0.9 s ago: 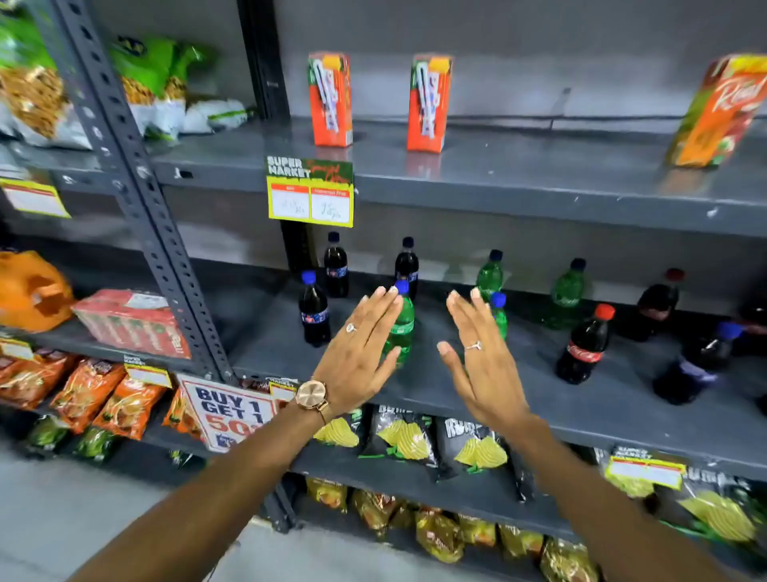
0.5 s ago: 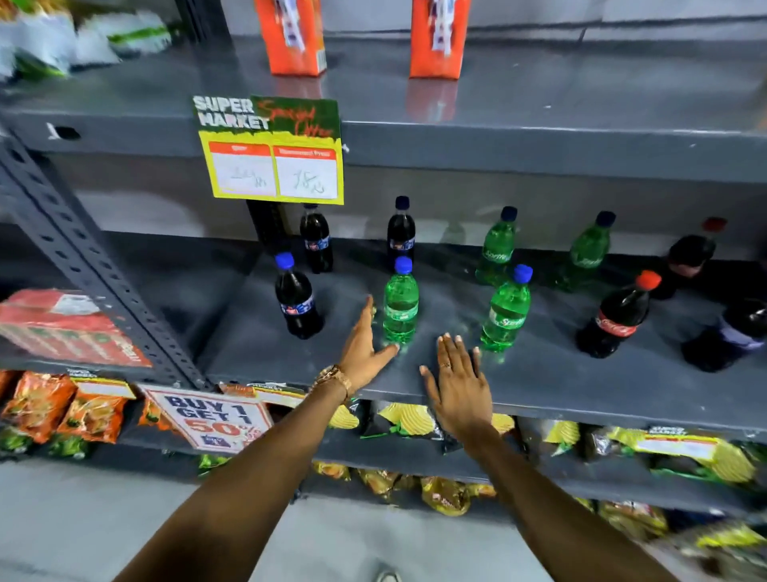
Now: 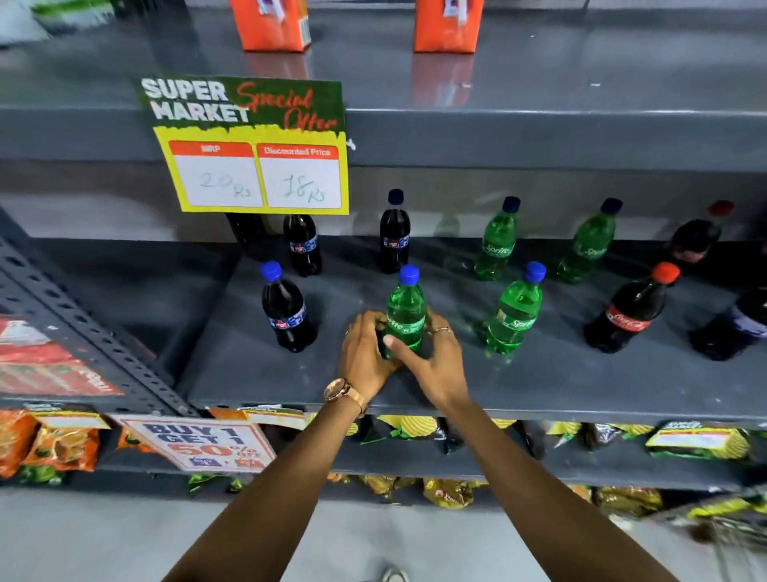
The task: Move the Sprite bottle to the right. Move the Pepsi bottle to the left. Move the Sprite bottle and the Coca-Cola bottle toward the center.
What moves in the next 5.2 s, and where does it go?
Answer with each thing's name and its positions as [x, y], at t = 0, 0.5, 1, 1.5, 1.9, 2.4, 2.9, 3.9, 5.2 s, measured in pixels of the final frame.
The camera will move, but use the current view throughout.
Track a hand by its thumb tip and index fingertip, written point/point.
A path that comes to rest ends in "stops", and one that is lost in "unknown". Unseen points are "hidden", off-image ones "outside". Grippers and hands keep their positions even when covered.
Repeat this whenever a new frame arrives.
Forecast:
green Sprite bottle: [406, 317] [466, 347] [684, 362] [682, 319] stops
Pepsi bottle with blue cap: [737, 324] [737, 324] [737, 324] [737, 324] [745, 317] [683, 380] [420, 317] [407, 308] [403, 311]
left hand: [405, 352]/[386, 323] [410, 373]/[396, 334] [440, 350]/[412, 324] [457, 348]/[414, 324] [458, 347]/[414, 325] [449, 351]/[413, 322] [392, 346]/[379, 316] [386, 342]/[383, 324] [725, 372]/[660, 326]
right hand: [387, 340]/[407, 313] [443, 377]/[471, 349] [649, 391]/[675, 373] [674, 356]/[693, 340] [699, 338]/[735, 331] [637, 404]/[665, 393] [400, 351]/[417, 332] [397, 350]/[412, 318] outside

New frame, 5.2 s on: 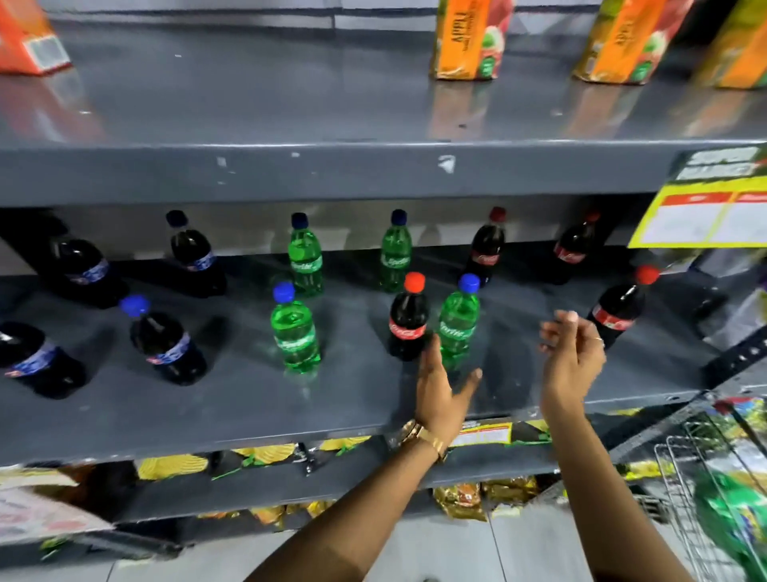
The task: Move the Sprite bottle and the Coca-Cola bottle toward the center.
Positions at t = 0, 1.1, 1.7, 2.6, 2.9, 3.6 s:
green Sprite bottle: [458, 320] [400, 337] [422, 317] [416, 321] stops
Coca-Cola bottle with red cap: [409, 319] [454, 315] [519, 305] [521, 313] stops
left hand: [481, 372]/[437, 332] [423, 361]/[388, 355] [450, 340]/[409, 331] [453, 352]/[405, 334] [438, 353]/[413, 339] [434, 355]/[416, 339]
right hand: [574, 316]/[559, 316] [430, 347]/[451, 323] [495, 339]/[507, 315] [491, 344]/[518, 323] [493, 347]/[518, 326] [491, 350]/[512, 326]

